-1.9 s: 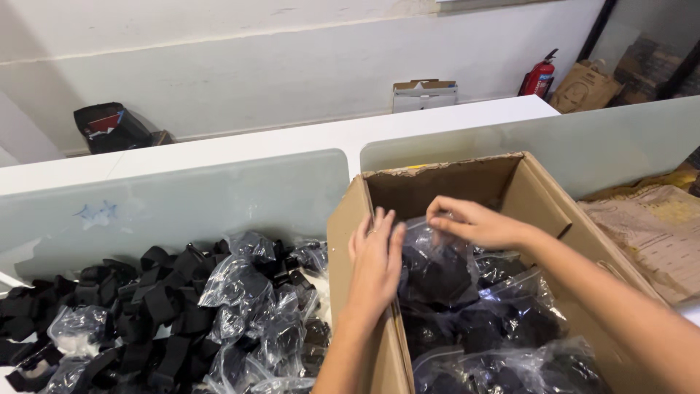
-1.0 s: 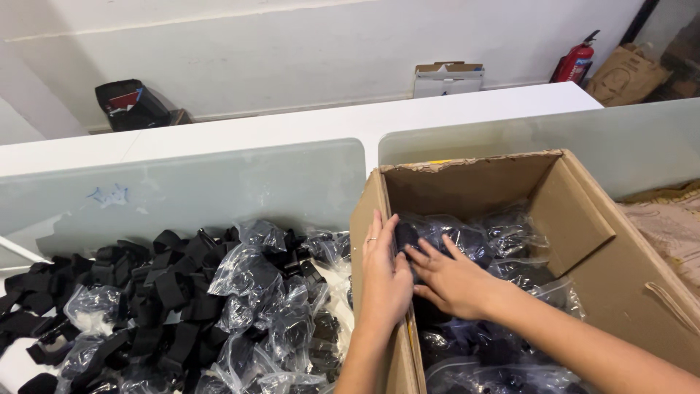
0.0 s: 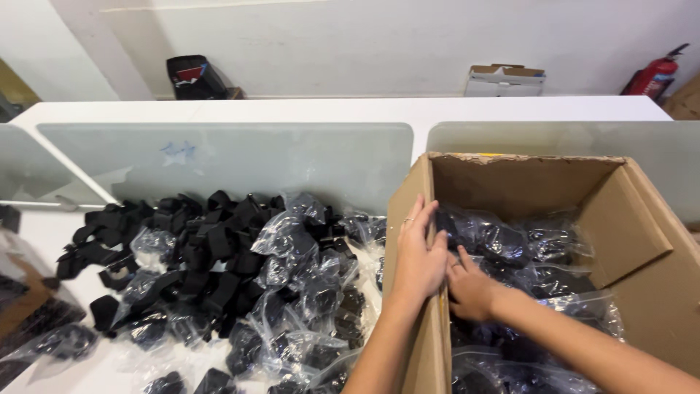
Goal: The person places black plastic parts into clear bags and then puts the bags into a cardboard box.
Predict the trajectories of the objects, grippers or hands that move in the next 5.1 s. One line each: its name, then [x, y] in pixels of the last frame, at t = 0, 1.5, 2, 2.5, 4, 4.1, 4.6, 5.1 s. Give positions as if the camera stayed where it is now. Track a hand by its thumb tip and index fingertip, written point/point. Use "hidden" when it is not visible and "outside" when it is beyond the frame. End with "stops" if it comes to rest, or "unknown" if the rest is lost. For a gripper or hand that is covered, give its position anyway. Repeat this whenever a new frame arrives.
clear zip bag with black part: [468, 301] hidden hidden hidden [450, 272] stops
clear zip bag with black part: [166, 384] outside outside outside [224, 262] [198, 246] [228, 243] [206, 252]
left hand: [444, 233]/[437, 202] [171, 389]/[137, 381] [156, 388]/[137, 377] [181, 319]/[175, 295] [251, 274]/[274, 271] [269, 262]/[256, 280] [292, 254]/[283, 245] [266, 251]/[274, 247]
right hand: [447, 305]/[438, 262] outside outside/[183, 367] [187, 281]/[198, 303] [270, 244]/[282, 241] [278, 234]/[284, 234] [281, 244]/[280, 232] [272, 249]/[278, 231]

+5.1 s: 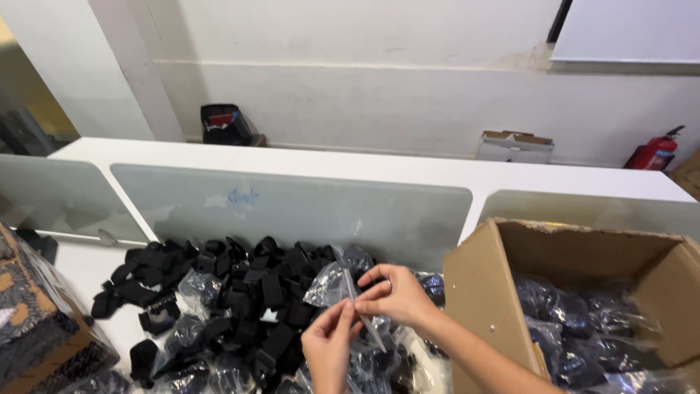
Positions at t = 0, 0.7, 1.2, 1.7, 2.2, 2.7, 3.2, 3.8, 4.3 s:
clear zip bag with black part: [359, 312] [369, 285] [387, 176] [391, 176] [395, 181] [394, 155] [418, 162] [428, 170] [424, 186]
left hand: [347, 305]/[350, 301] [355, 249]/[360, 252] [376, 118]/[381, 133] [391, 109]/[384, 132] [398, 127]/[384, 139] [397, 94]/[386, 113] [387, 108]/[370, 125] [412, 125]/[380, 145] [386, 147]/[389, 148]
right hand: [360, 304]/[361, 285] [370, 254]/[376, 238] [394, 118]/[398, 98] [399, 112]/[404, 99] [401, 122]/[402, 108] [407, 94]/[415, 79] [458, 95]/[445, 95] [459, 126]/[431, 109] [471, 153]/[461, 167]

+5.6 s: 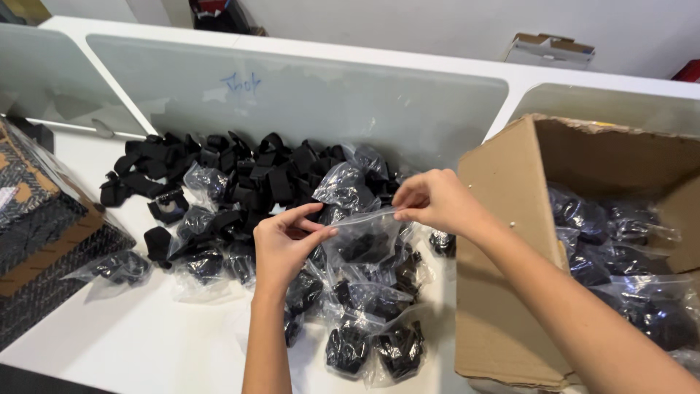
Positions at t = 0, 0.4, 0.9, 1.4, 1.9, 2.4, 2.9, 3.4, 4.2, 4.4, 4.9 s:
clear zip bag with black part: [363, 239] [363, 240] [362, 229] [371, 236] [377, 226] [475, 218] [693, 221] [599, 246] [575, 260] [575, 264] [565, 267]
left hand: [332, 231]/[319, 207] [336, 234]/[334, 220] [336, 220]/[334, 212] [345, 224]/[340, 220] [360, 217]/[358, 210] [446, 193]/[440, 188] [669, 174]/[656, 171] [570, 247]/[572, 202] [577, 250]/[566, 240] [576, 251]/[563, 241] [626, 203]/[622, 178]
right hand: [400, 215]/[400, 205] [398, 220]/[394, 215] [387, 214]/[394, 207] [383, 220]/[388, 212] [379, 221]/[384, 211] [459, 215]/[457, 193] [678, 226]/[663, 194] [603, 263]/[592, 229] [581, 279]/[555, 235] [584, 280]/[557, 234] [576, 277]/[558, 239]

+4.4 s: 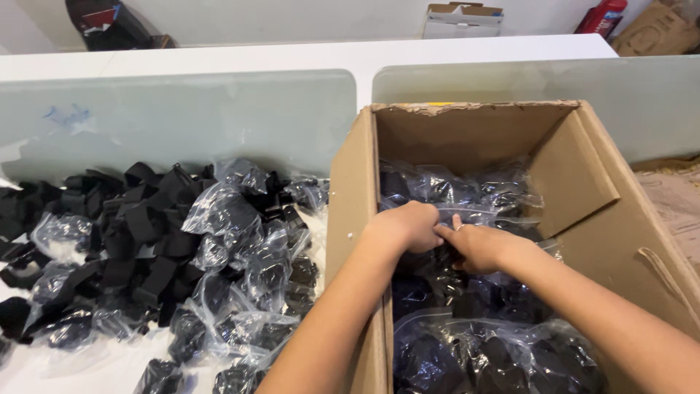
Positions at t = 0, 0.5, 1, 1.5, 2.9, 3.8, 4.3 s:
clear zip bag with black part: [442, 256] [453, 255] [414, 256] hidden hidden hidden hidden
clear zip bag with black part: [159, 378] [159, 378] [159, 378] [162, 373] [142, 305] [124, 309] [145, 316]
left hand: [437, 244]/[430, 233] [424, 199]/[417, 172] [182, 349]/[142, 325] outside/[157, 354] [114, 333]/[132, 325] [136, 292]/[148, 289] [155, 298]/[163, 294]
right hand: [462, 268]/[436, 224] [466, 263]/[448, 226] [381, 193]/[377, 163] [168, 367]/[145, 328] [161, 299]/[179, 276] [133, 310]/[151, 295] [154, 302]/[159, 296]

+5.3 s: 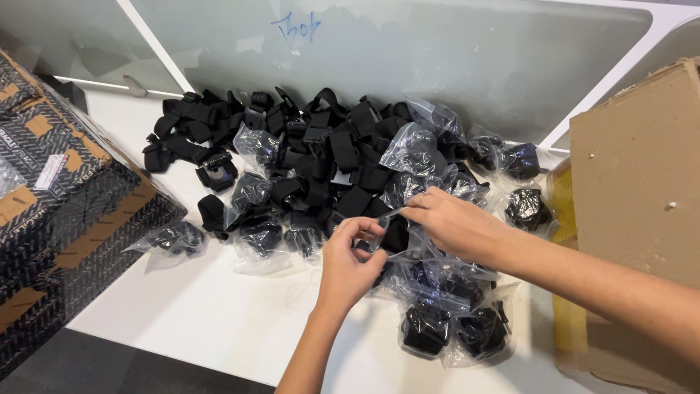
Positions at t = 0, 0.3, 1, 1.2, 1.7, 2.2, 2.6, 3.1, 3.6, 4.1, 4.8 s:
clear zip bag with black part: [394, 234] [394, 229] [347, 256] [344, 260] [351, 250] [362, 225] [382, 262] [371, 252] [385, 249] stops
left hand: [380, 251]/[378, 233] [314, 222]/[338, 206] [320, 238]/[348, 224] [317, 240]/[341, 228] [328, 242]/[353, 231] [320, 218]/[311, 211] [366, 244]/[358, 225] [330, 238]/[327, 228] [350, 251]/[344, 240] [349, 248]/[345, 242] [345, 241]/[344, 238]
right hand: [431, 227]/[406, 209] [411, 225]/[392, 207] [403, 298]/[391, 274] [404, 300]/[391, 271] [393, 269]/[392, 252] [419, 243]/[405, 236] [421, 247]/[409, 240] [415, 242]/[412, 234] [418, 230]/[416, 219] [420, 228]/[426, 222] [419, 230]/[423, 224]

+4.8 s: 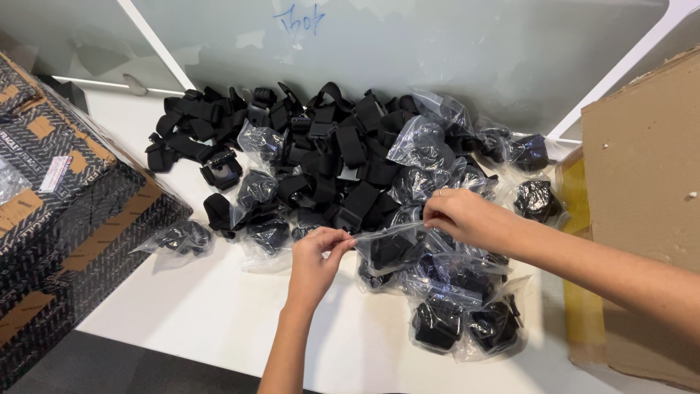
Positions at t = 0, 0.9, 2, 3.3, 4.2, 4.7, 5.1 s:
clear zip bag with black part: [389, 247] [389, 251] [389, 258] [404, 272] outside outside outside
left hand: [353, 240]/[351, 237] [361, 241]/[356, 240] [375, 249]/[371, 244] [394, 260]/[390, 252] outside outside outside
right hand: [427, 227]/[431, 221] [421, 237]/[422, 227] [414, 248]/[416, 242] [411, 260]/[414, 252] outside outside outside

